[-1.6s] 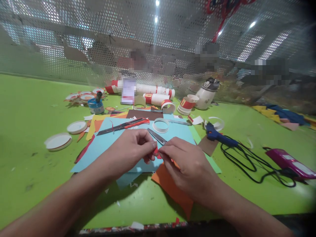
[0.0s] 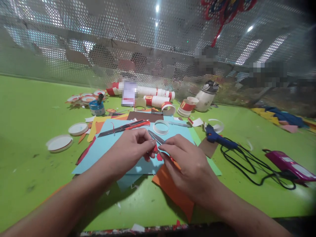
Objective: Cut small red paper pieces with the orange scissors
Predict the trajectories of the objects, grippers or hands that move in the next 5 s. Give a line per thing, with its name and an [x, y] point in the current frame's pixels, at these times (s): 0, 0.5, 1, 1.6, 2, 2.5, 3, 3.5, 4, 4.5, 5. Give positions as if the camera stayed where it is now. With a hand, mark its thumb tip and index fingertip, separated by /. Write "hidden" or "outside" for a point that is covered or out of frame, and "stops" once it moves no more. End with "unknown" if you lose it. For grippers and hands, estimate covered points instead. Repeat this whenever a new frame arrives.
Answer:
small red paper piece: [156, 149] [156, 150] [152, 140] [156, 145] [157, 146] [158, 148] [159, 144] [160, 145] [159, 146] [155, 151] [156, 152]
left hand: [158, 144]/[155, 149] [156, 148]/[154, 152] [155, 134]/[151, 140] [160, 137]/[156, 145] [160, 138]/[157, 145] [163, 140]/[157, 149] [161, 138]/[158, 148] [162, 140]/[159, 148] [161, 140]/[158, 148] [160, 144]/[155, 150] [157, 147]/[155, 152]
right hand: [165, 154]/[157, 155] [164, 155]/[161, 166] [164, 150]/[167, 159] [166, 151]/[166, 161] [167, 151]/[161, 151] [167, 151]/[160, 153] [163, 150]/[159, 154] [162, 152]/[159, 158] [161, 151]/[159, 156] [163, 154]/[156, 154] [164, 156]/[156, 156]

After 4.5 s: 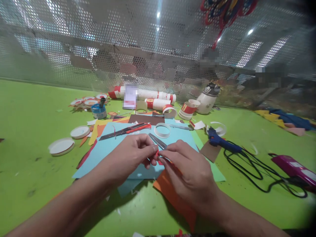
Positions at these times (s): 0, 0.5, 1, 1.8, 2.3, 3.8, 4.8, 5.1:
small red paper piece: [157, 155] [157, 157] [157, 157] [158, 157] [157, 156] [158, 158] [160, 146] [162, 148]
left hand: [161, 148]/[156, 154] [158, 151]/[156, 156] [159, 153]/[156, 156] [159, 154]/[157, 157] [159, 151]/[156, 157] [160, 153]/[157, 158] [161, 141]/[159, 150] [163, 142]/[161, 152]
right hand: [165, 158]/[157, 159] [165, 161]/[157, 161] [167, 161]/[157, 161] [165, 161]/[157, 164] [166, 163]/[160, 165] [164, 163]/[160, 170] [162, 158]/[158, 157] [161, 157]/[157, 157]

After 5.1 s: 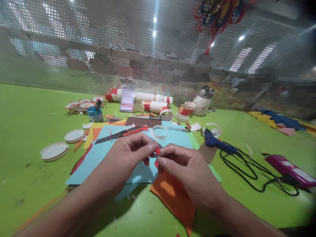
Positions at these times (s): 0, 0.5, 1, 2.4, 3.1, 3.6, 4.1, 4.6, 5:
right hand: [157, 160]/[152, 160] [157, 159]/[154, 159] [158, 159]/[156, 159] [155, 160]/[154, 161] [157, 159]/[152, 162] [160, 160]/[156, 161] [163, 163]/[158, 158] [163, 162]/[155, 157] [164, 167]/[155, 164]

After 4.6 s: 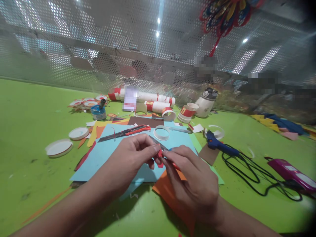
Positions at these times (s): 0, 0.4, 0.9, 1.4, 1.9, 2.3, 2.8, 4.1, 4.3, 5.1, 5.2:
left hand: [164, 146]/[160, 157] [164, 146]/[160, 157] [165, 147]/[161, 159] [163, 145]/[158, 155] [164, 148]/[158, 158] [160, 152]/[156, 159] [159, 143]/[156, 150] [164, 150]/[164, 153] [164, 151]/[163, 156] stops
right hand: [167, 162]/[160, 157] [168, 167]/[160, 163] [168, 163]/[161, 165] [168, 160]/[162, 162] [169, 163]/[160, 168] [164, 166]/[157, 171] [165, 154]/[164, 158] [163, 160]/[164, 160] [162, 160]/[163, 161] stops

